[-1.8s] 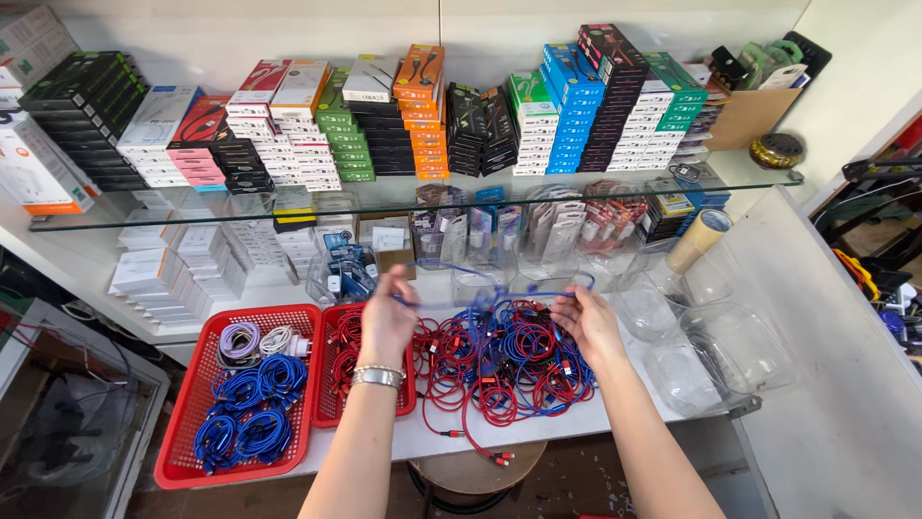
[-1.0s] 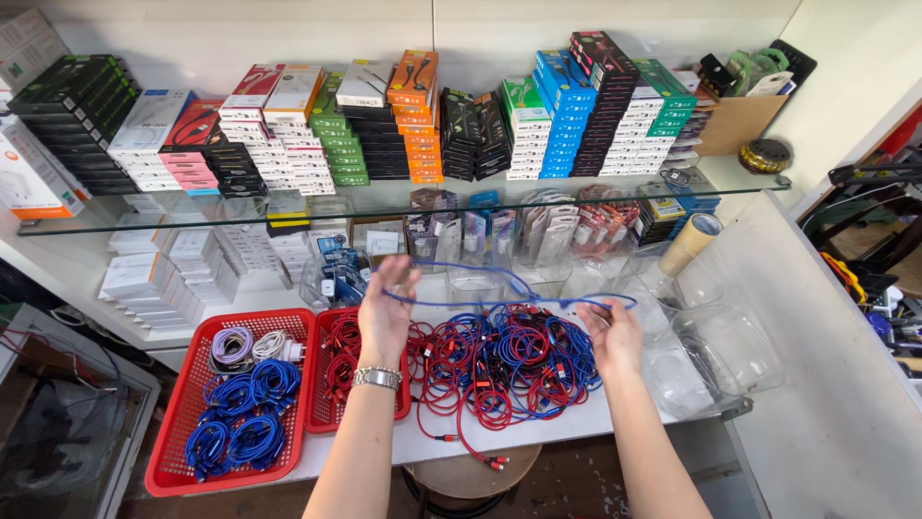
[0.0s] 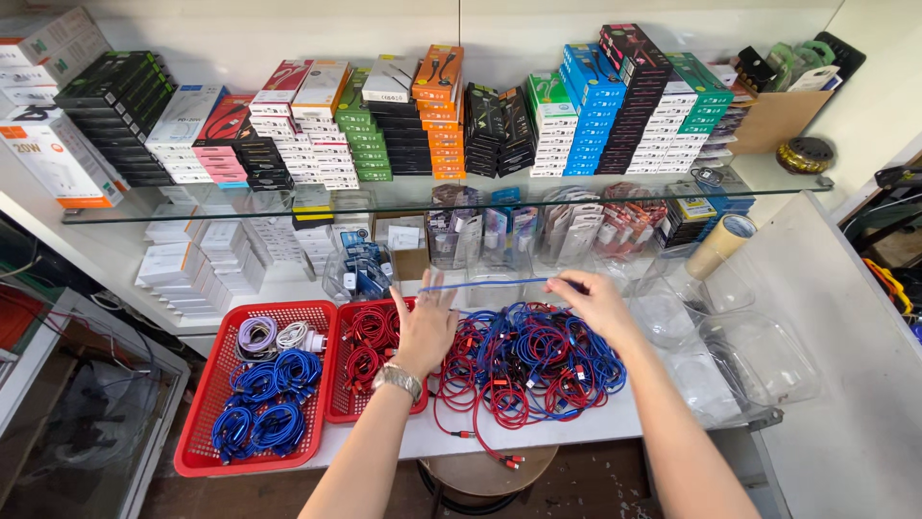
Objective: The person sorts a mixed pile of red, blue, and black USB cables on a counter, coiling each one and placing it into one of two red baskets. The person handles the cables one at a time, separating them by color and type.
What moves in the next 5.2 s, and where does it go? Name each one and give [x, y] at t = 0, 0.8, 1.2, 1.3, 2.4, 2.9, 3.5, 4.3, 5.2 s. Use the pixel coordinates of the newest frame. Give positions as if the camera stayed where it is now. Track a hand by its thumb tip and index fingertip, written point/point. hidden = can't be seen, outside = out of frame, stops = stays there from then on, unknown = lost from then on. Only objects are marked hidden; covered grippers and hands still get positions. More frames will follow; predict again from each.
blue braided USB cable: [497, 284] [526, 285] [511, 250] [513, 261] [468, 343] [527, 309] [510, 312] [454, 301] [500, 314]
left hand: [458, 310]/[457, 283] [428, 364]/[421, 358] [505, 339]/[496, 334] [537, 327]/[523, 294] [451, 330]/[431, 332] [475, 294]/[485, 301] [498, 307]/[507, 316] [461, 289]/[462, 298] [492, 318]/[495, 349]
right hand: [552, 287]/[550, 291] [600, 249]/[623, 255] [584, 235]/[568, 242] [556, 243]/[541, 244] [553, 289]/[529, 305] [607, 312]/[590, 329] [532, 321]/[524, 317] [490, 363]/[485, 373] [553, 286]/[542, 293]

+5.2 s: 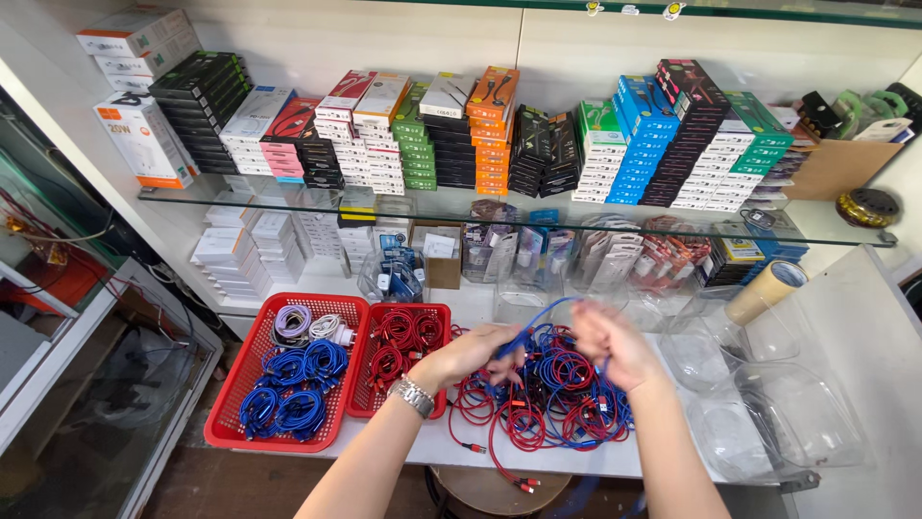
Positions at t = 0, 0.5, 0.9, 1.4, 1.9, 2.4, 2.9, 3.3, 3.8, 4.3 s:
blue braided USB cable: [530, 329] [495, 305] [539, 293] [466, 354] [467, 291] [501, 332] [496, 334] [511, 335] [499, 348] [391, 345]
left hand: [522, 331]/[521, 362] [524, 314]/[515, 324] [514, 271]/[521, 295] [486, 341]/[470, 364] [492, 295]/[481, 295] [490, 312]/[497, 330] [487, 328]/[489, 332] [495, 331]/[503, 334] [490, 343]/[494, 344] [380, 339]/[372, 330]
right hand: [586, 307]/[575, 313] [524, 368]/[509, 380] [583, 314]/[572, 313] [570, 318]/[568, 313] [490, 371]/[480, 374] [515, 328]/[500, 323] [526, 329]/[520, 320] [531, 331]/[521, 328] [503, 349]/[488, 354] [402, 335]/[394, 322]

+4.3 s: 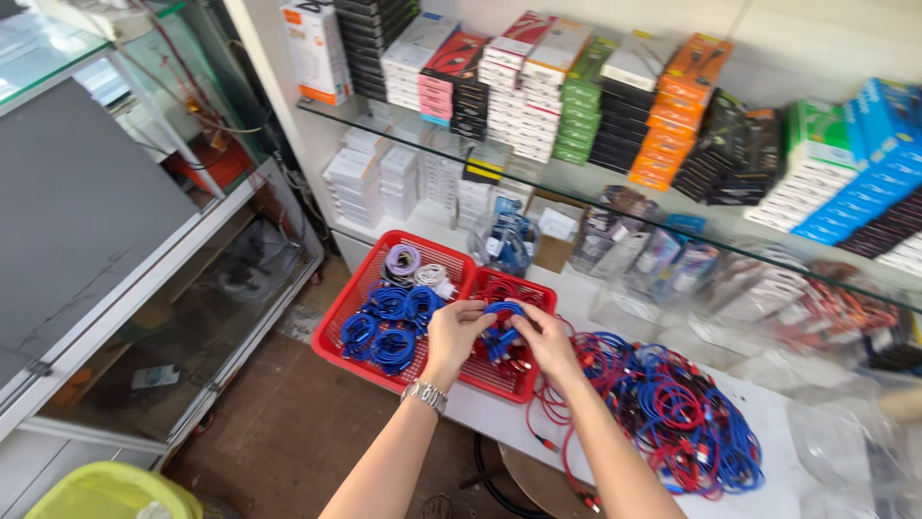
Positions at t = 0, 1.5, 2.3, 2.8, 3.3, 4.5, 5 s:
blue braided USB cable: [501, 324] [398, 350] stops
red braided USB cable: hidden [594, 350] [754, 381] [824, 380] [789, 338] [745, 339] [762, 339]
left hand: [493, 315]/[485, 303] [588, 332]/[589, 330] [675, 387]/[672, 383] [646, 403]/[643, 333] [692, 309]/[684, 330] [647, 330]/[644, 322] [634, 294]/[646, 294]
right hand: [514, 318]/[507, 301] [606, 351]/[613, 343] [777, 343]/[770, 327] [868, 351]/[870, 314] outside [806, 368]/[784, 372] [877, 402]/[851, 400]

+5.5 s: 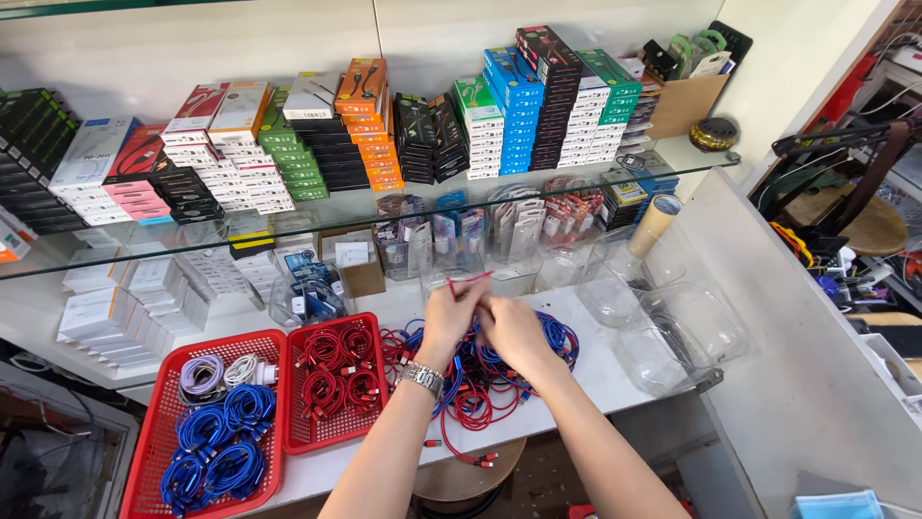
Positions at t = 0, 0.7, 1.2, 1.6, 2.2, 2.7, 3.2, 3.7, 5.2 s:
red braided USB cable: [470, 285] [478, 310] [530, 349] [486, 329] [434, 325] [452, 313] [425, 319] [454, 284] [442, 281]
left hand: [484, 284]/[483, 296] [450, 270]/[462, 281] [456, 312]/[465, 320] [455, 330]/[454, 355] [419, 285]/[424, 290] [430, 282]/[443, 286] [421, 336]/[408, 326] [415, 257]/[430, 265] [455, 267]/[457, 273]
right hand: [479, 311]/[476, 310] [504, 324]/[504, 291] [535, 345]/[546, 295] [511, 302]/[507, 306] [455, 347]/[448, 359] [461, 344]/[452, 352] [520, 310]/[521, 314] [504, 336]/[503, 338] [465, 342]/[448, 349]

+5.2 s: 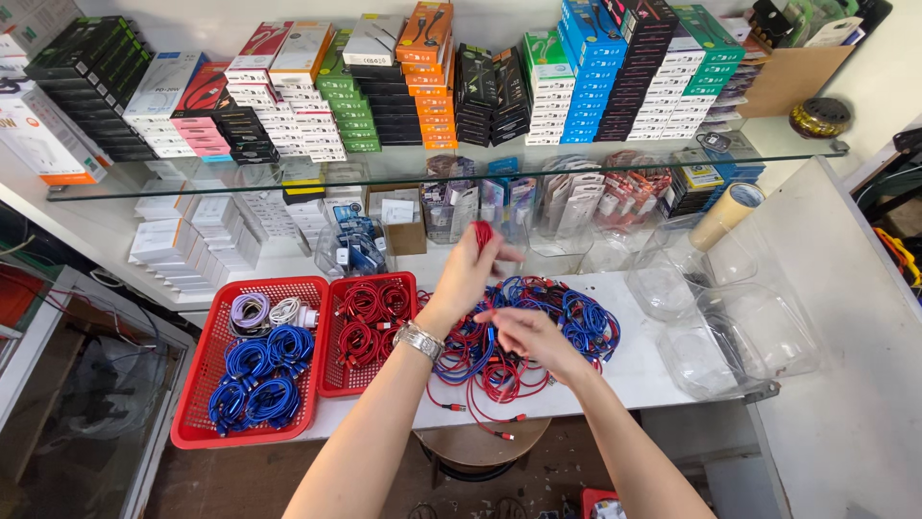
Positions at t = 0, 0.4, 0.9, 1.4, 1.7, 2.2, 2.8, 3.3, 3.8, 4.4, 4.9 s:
red braided USB cable: [483, 252] [494, 308] [451, 283] [473, 310] [471, 304] [395, 305] [356, 302] [373, 310] stops
small red plastic basket: [369, 334] [369, 334] [369, 334] [369, 334] [369, 334] [369, 334] [370, 333] [384, 332] [386, 341] stops
blue braided USB cable: hidden hidden hidden hidden hidden hidden hidden hidden [475, 319] [534, 264] [535, 288]
left hand: [499, 240]/[500, 246] [497, 299]/[488, 321] [465, 270]/[464, 275] [478, 300]/[489, 302] [471, 302]/[471, 289] [392, 299]/[378, 290] [356, 320]/[356, 317] [412, 337]/[412, 335] [440, 319]/[437, 316] [515, 267]/[515, 257] [507, 274]/[512, 281]
right hand: [499, 318]/[481, 322] [534, 295]/[525, 295] [481, 320]/[475, 308] [486, 312]/[477, 292] [479, 296]/[478, 292] [411, 303]/[408, 297] [385, 301]/[389, 286] [425, 333]/[433, 303] [481, 326]/[489, 323] [566, 236]/[557, 250] [558, 292]/[553, 280]

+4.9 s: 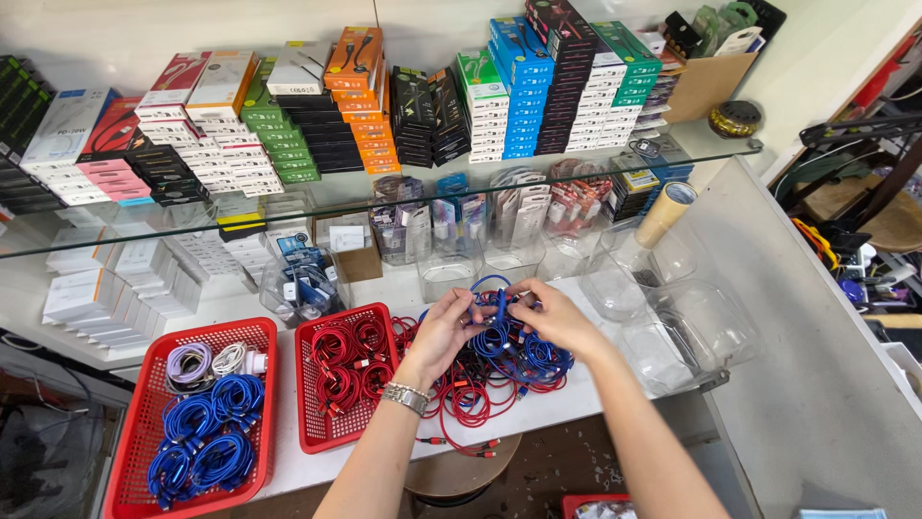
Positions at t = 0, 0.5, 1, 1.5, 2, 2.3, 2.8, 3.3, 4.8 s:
blue braided USB cable: [494, 307] [499, 328] [504, 344] [519, 368] [538, 340] [539, 351] [523, 358] [554, 358] [563, 309]
left hand: [465, 296]/[471, 302] [463, 329]/[455, 337] [445, 314]/[453, 322] [372, 271]/[387, 264] [507, 338]/[506, 322] [521, 348]/[517, 345] [494, 319]/[496, 314] [526, 359]/[532, 348] [462, 343]/[468, 354]
right hand: [517, 309]/[511, 297] [542, 330]/[536, 301] [532, 340]/[532, 339] [527, 360]/[527, 345] [556, 314]/[558, 324] [554, 324]/[563, 333] [549, 355]/[542, 360] [546, 327]/[548, 332] [614, 298]/[598, 308]

